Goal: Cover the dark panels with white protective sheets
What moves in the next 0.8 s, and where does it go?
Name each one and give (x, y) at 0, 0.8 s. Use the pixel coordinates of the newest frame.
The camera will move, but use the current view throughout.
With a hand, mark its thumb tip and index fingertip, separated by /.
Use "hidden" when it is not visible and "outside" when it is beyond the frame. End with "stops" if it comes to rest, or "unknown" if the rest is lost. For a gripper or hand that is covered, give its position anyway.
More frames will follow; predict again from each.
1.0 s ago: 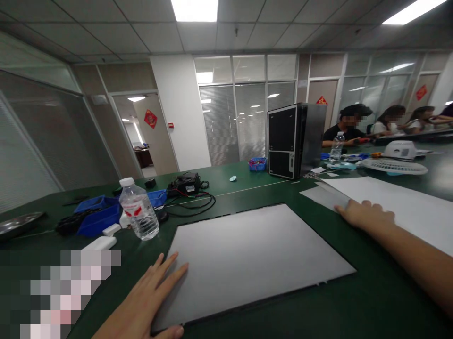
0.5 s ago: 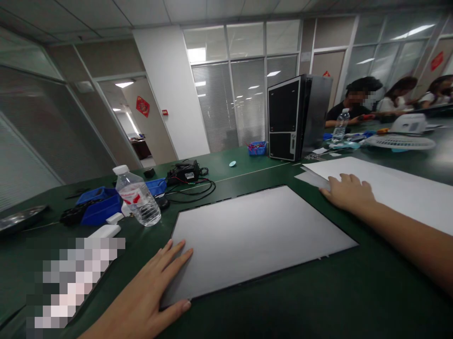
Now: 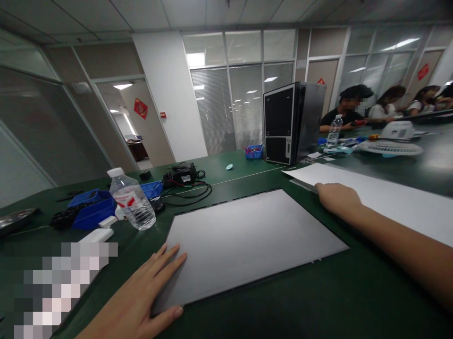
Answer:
white protective sheet: (343, 199) (271, 207)
left hand: (173, 309)/(182, 257) (170, 312)/(171, 254)

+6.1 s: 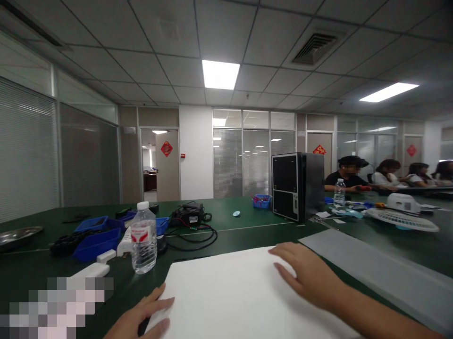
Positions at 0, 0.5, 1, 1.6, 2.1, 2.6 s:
white protective sheet: (244, 297) (245, 302) (245, 309) (245, 309) (245, 309) (249, 310)
translucent gray sheet: (386, 271) (400, 280) (303, 281) (266, 295) (270, 313) (269, 319)
right hand: (281, 268)/(270, 257) (324, 256)/(319, 251) (289, 292)/(276, 287) (289, 299)/(283, 302) outside outside

